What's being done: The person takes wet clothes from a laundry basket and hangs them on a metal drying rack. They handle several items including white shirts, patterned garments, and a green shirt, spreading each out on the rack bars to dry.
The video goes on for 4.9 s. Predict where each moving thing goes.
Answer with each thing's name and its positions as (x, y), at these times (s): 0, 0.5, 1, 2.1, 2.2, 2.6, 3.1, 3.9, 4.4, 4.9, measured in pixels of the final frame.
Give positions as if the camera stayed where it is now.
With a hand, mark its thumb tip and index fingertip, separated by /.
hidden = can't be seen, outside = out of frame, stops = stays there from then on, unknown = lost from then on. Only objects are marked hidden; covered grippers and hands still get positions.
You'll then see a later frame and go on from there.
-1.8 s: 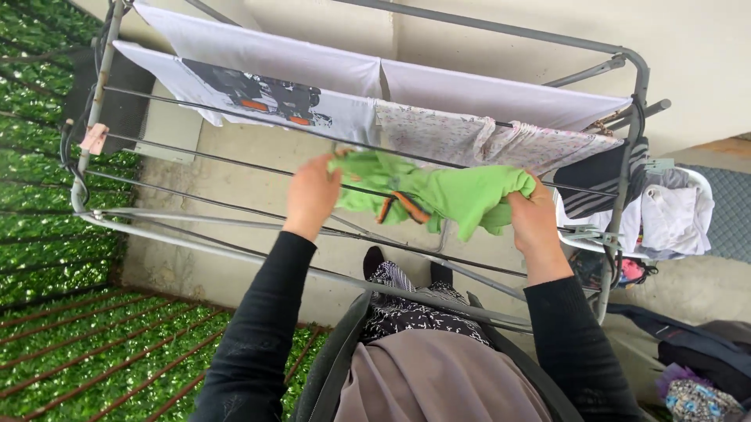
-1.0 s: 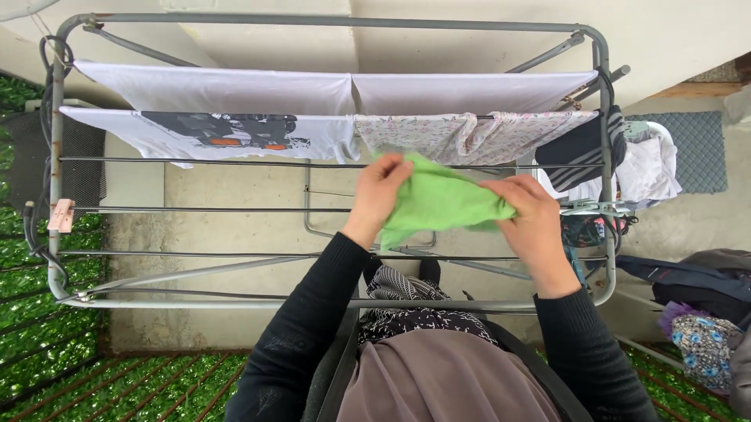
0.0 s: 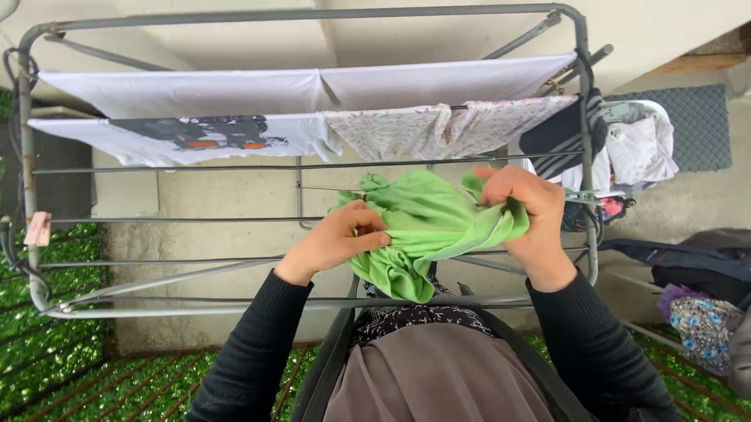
green shirt: (425, 229) (456, 211) (396, 148) (387, 178) (385, 172) (382, 170) (397, 174) (415, 166) (433, 170) (424, 161)
left hand: (388, 237)/(387, 233) (366, 208)/(372, 197) (174, 142)/(192, 155) (266, 154)/(259, 147) (245, 162)/(242, 162) (278, 187)/(269, 183) (285, 182)/(278, 184) (278, 184)/(278, 187) (278, 157)/(281, 157) (265, 160)/(269, 155)
right hand: (460, 205)/(489, 208) (528, 180)/(539, 180) (606, 156)/(606, 145) (486, 136)/(500, 134) (509, 146)/(517, 152) (487, 178)/(495, 184) (533, 149)/(534, 164) (566, 133)/(562, 138) (605, 124)/(610, 125) (584, 148)/(566, 142)

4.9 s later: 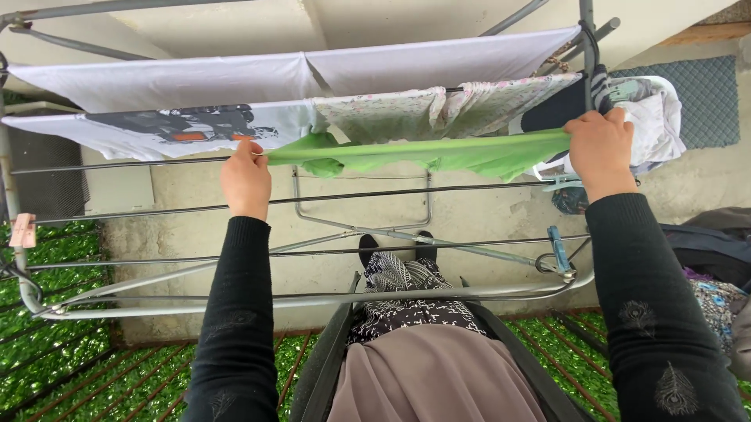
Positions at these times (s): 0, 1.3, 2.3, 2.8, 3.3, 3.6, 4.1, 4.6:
green shirt: (420, 154) (443, 158) stops
left hand: (254, 160)/(258, 154) (327, 118)/(326, 101) (376, 164)/(377, 147) (449, 147)/(449, 138) (447, 146)/(454, 130) (419, 164)/(424, 145) (642, 241)/(642, 227) (634, 230)/(617, 222)
right hand: (586, 136)/(567, 129) (462, 94)/(464, 92) (537, 267)/(542, 262) (586, 334)/(593, 330) (614, 313)/(620, 310) (606, 248)/(613, 241) (706, 233)/(710, 227) outside

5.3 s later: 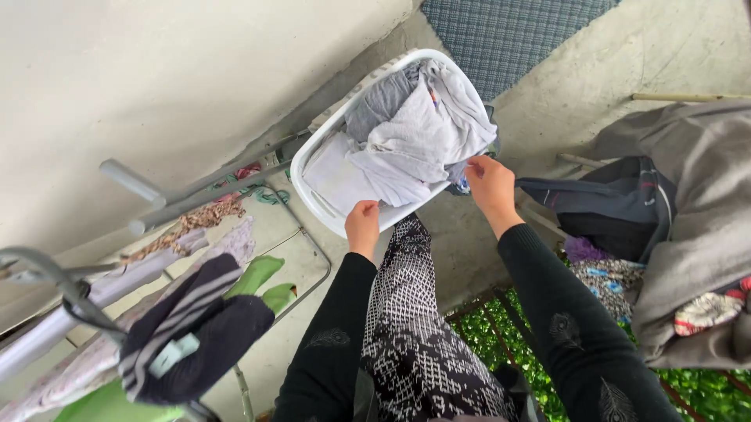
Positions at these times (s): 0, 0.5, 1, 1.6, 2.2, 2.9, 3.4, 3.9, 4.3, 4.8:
white pants with blue floral print: hidden hidden hidden hidden hidden hidden (371, 120) (363, 109) (370, 92) (342, 157)
white plastic laundry basket: (393, 141) (393, 141) (393, 141) (393, 141) (393, 141) (387, 141) (401, 127) stops
white garment: (340, 173) (364, 186) (380, 171) (385, 202) (394, 195) (381, 169) (361, 206) (365, 186) (365, 186) hidden
off-white terry garment: (413, 135) (407, 124) (387, 95) (387, 95) (387, 95) (387, 95) (387, 95) (387, 95) (387, 95) hidden
gray garment: (379, 103) (379, 103) (379, 103) (379, 103) (379, 103) (379, 103) (379, 103) (379, 103) (379, 103) (397, 122)
orange, yellow and navy striped garment: hidden hidden hidden hidden hidden hidden (399, 108) (399, 108) (399, 108) (446, 132)
beige garment: hidden hidden (326, 158) (349, 184) (341, 201) (324, 170) hidden hidden hidden hidden
left hand: (374, 206)/(375, 205) (339, 167)/(323, 155) (361, 189)/(344, 180) (347, 165)/(346, 133) (378, 191)/(360, 183) (360, 109)/(352, 118) (361, 121)/(351, 123) (355, 123)/(346, 121) (363, 100)/(353, 94) (310, 184)/(301, 169)
right hand: (467, 169)/(466, 163) (415, 156)/(422, 118) (378, 186)/(388, 185) (385, 210)/(394, 199) (389, 200)/(397, 199) (400, 165)/(417, 137) (372, 225)/(369, 212) (432, 186)/(433, 191) (435, 174)/(443, 179) (446, 124)/(458, 109)

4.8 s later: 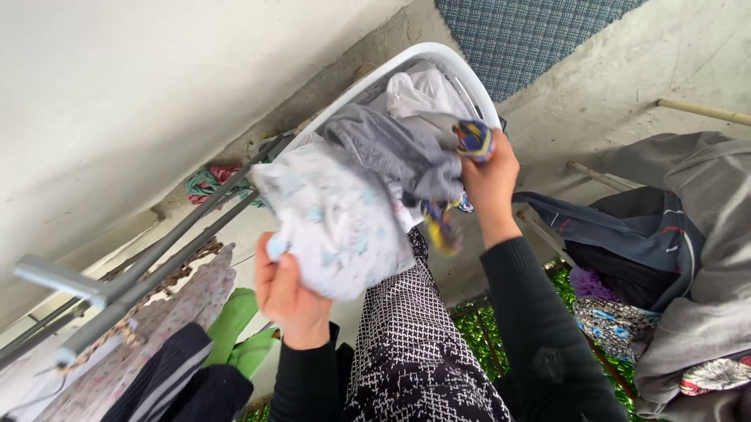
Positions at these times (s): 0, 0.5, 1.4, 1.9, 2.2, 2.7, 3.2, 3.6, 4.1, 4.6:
white pants with blue floral print: (332, 220) (360, 280) outside outside outside outside outside outside outside outside
gray garment: (399, 150) (351, 133) (351, 133) (351, 133) (351, 133) hidden hidden hidden hidden hidden
orange, yellow and navy striped garment: (458, 176) (413, 156) (413, 156) (413, 156) (413, 156) (413, 156) hidden hidden hidden hidden
left hand: (291, 259)/(280, 237) (396, 410)/(388, 392) outside outside outside outside outside outside outside outside
right hand: (457, 160)/(473, 143) (412, 224)/(376, 224) outside outside outside outside outside outside outside outside

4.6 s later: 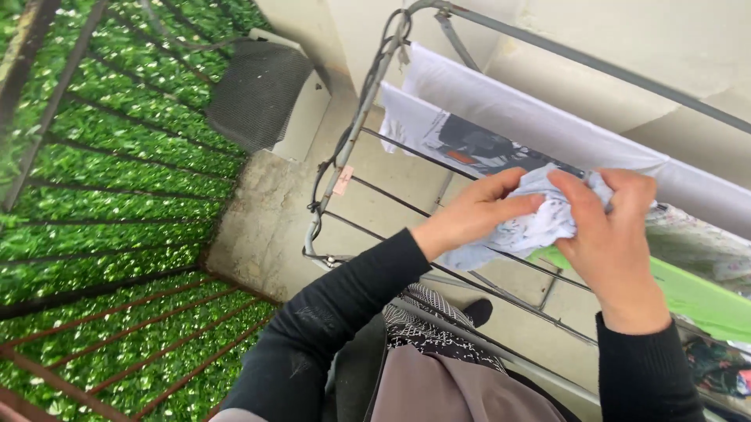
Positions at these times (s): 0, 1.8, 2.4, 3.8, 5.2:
white pants with blue floral print: (542, 217) (483, 206) (472, 189) (468, 188) (454, 178)
left hand: (537, 203)/(529, 202) (363, 35)/(355, 23) (456, 130)/(429, 131) (382, 152)/(375, 156) (385, 136)/(389, 121)
right hand: (552, 203)/(556, 176) outside (542, 180)/(544, 186) (407, 170)/(410, 163) (475, 171)/(480, 163)

